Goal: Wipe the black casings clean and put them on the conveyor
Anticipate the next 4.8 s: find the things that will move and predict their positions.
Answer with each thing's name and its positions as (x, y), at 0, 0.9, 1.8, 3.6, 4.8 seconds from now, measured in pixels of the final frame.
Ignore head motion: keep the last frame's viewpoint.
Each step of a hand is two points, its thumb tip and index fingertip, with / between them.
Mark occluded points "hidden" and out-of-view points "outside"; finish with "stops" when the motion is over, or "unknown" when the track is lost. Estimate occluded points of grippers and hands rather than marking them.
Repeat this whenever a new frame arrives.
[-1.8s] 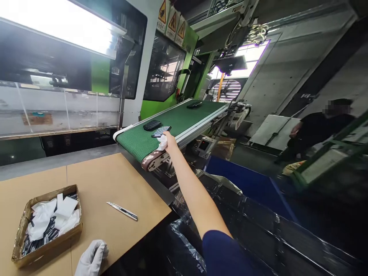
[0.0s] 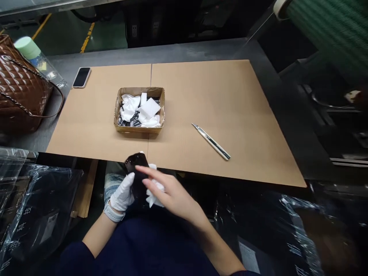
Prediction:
black ribbed casing: (139, 173) (138, 172) (118, 159) (131, 156) (131, 156)
white wiping cloth: (154, 192) (152, 195) (153, 189) hidden (164, 167)
left hand: (129, 165)/(143, 163) (131, 168)/(139, 158) (110, 150)/(122, 143) unknown
right hand: (147, 180)/(137, 170) (143, 182)/(145, 163) (151, 197)/(135, 195) (151, 160)/(144, 151) (170, 164)/(172, 159)

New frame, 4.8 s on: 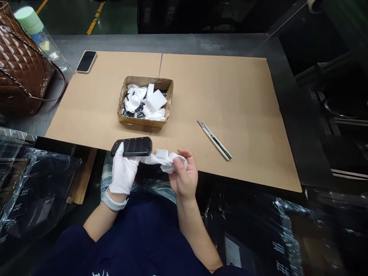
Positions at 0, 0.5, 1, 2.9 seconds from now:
black ribbed casing: (132, 147) (135, 151) (139, 155) (122, 161)
white wiping cloth: (165, 160) (144, 153) (153, 162) hidden
right hand: (172, 158)/(175, 153) (136, 173)/(126, 160) (149, 163)/(154, 142) (127, 150)/(118, 136)

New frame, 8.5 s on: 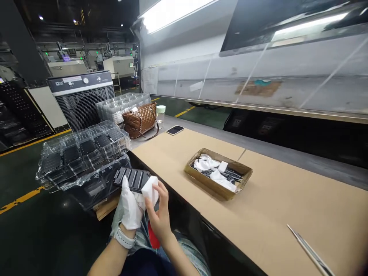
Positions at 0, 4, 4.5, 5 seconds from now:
black ribbed casing: (132, 179) (146, 183) (149, 186) (152, 189)
white wiping cloth: (140, 200) (147, 201) hidden hidden
white sponge block: (150, 189) (170, 183) (166, 187) (166, 190)
left hand: (131, 179)/(136, 172) (144, 174)/(153, 177) unknown
right hand: (149, 197)/(153, 186) (170, 187)/(172, 181) (162, 192)/(163, 184) (161, 194)/(163, 189)

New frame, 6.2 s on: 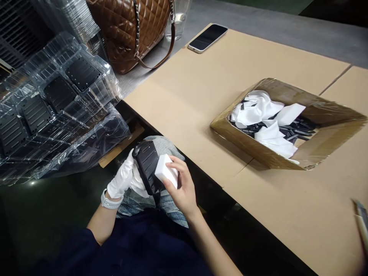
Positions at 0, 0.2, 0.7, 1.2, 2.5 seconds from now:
black ribbed casing: (147, 163) (149, 166) (153, 171) (151, 167) (160, 171)
white sponge block: (167, 171) (165, 168) (167, 167) (167, 177) (177, 179)
right hand: (161, 177)/(163, 166) (161, 175)/(163, 164) (160, 174)/(161, 162) (159, 187)/(161, 173) (165, 184)/(171, 174)

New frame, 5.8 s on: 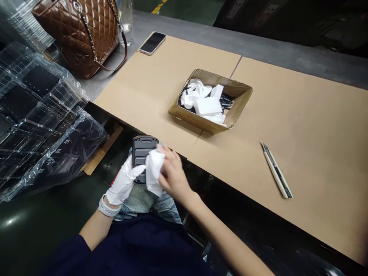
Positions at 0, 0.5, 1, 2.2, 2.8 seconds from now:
black ribbed casing: (144, 159) (144, 166) (145, 166) hidden (146, 167)
white wiping cloth: (154, 169) (162, 161) (153, 163) (149, 163) (166, 166)
right hand: (156, 167)/(151, 164) (167, 159)/(163, 161) (156, 166)/(151, 168) (145, 163)/(149, 166) (163, 162)/(165, 163)

